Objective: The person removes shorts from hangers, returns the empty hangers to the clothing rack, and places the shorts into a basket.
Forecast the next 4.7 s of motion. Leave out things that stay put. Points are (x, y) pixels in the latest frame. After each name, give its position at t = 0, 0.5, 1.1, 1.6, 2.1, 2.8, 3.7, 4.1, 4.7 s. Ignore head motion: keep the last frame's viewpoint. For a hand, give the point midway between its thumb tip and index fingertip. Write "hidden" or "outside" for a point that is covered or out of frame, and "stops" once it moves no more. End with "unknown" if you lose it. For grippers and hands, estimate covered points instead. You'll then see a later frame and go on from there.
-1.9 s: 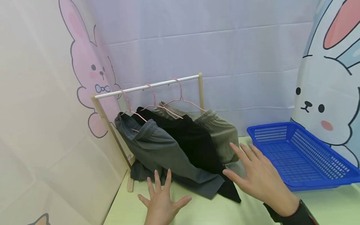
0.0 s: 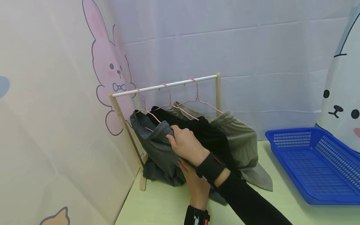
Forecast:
dark gray shorts: (164, 153) (164, 154) (163, 154) (164, 151) (167, 149) (179, 152) (205, 165) (217, 172) (224, 182)
pink wire hanger: (147, 116) (146, 116) (146, 115) (146, 110) (147, 106) (157, 102) (193, 117) (201, 122) (213, 134)
left hand: (190, 163) (191, 164) (192, 162) (194, 157) (199, 155) (216, 162) (226, 179) (196, 161) (171, 140)
right hand: (169, 132) (171, 139) (170, 136) (171, 130) (177, 129) (201, 129) (240, 138) (250, 143) (264, 151)

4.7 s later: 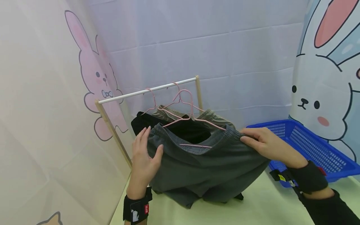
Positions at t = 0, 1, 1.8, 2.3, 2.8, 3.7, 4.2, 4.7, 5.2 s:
dark gray shorts: (202, 169) (210, 178) (210, 178) (209, 180) (207, 181) (205, 182) (207, 182) (211, 181) (212, 180)
pink wire hanger: (192, 128) (201, 142) (202, 143) (198, 145) (196, 147) (191, 150) (189, 151) stops
left hand: (155, 137) (168, 150) (168, 152) (178, 149) (185, 147) (189, 147) (187, 148) stops
right hand: (237, 140) (246, 147) (247, 147) (243, 147) (240, 148) (235, 150) (246, 149) (259, 153) (264, 161)

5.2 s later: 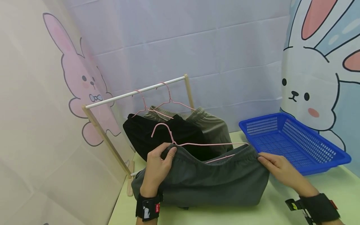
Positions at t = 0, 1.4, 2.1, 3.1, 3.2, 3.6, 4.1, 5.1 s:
dark gray shorts: (205, 179) (200, 187) (199, 187) (200, 188) (200, 188) (201, 190) (203, 191) (205, 194)
pink wire hanger: (179, 150) (182, 149) (184, 152) (187, 152) (191, 150) (206, 145) (229, 138) (253, 133)
right hand: (256, 157) (256, 169) (224, 140) (213, 147) (216, 145) (233, 139) (256, 136) (283, 132)

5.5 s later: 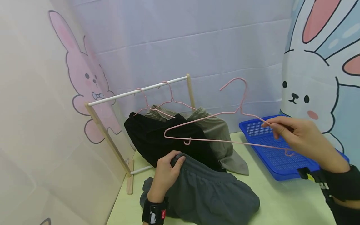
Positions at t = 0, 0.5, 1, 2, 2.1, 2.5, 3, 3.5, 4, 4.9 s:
dark gray shorts: (204, 194) (204, 198) (204, 198) (200, 198) (200, 198) (200, 200) (201, 200) (203, 200) (203, 201) (199, 201)
pink wire hanger: (238, 124) (194, 119) (158, 116) (138, 115) (138, 116) (140, 120) (140, 119) (141, 123) stops
left hand: (184, 157) (203, 172) (200, 181) (195, 183) (195, 183) (194, 183) (194, 182) (195, 182) (194, 181) (188, 185)
right hand: (266, 126) (226, 120) (186, 113) (156, 111) (156, 113) (157, 116) (159, 117) (177, 114) (217, 154) (222, 199)

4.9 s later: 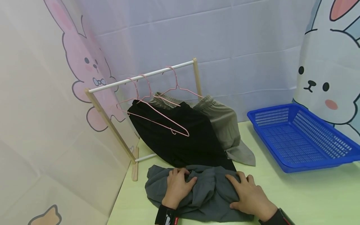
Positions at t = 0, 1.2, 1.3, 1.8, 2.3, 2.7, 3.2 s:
dark gray shorts: (204, 193) (203, 194) (205, 195) (206, 195) (207, 195) (212, 189) (246, 161)
left hand: (193, 176) (188, 178) (191, 179) (201, 182) (205, 182) (207, 176) (245, 149)
right hand: (227, 191) (220, 188) (218, 189) (209, 192) (209, 196) (215, 190) (254, 165)

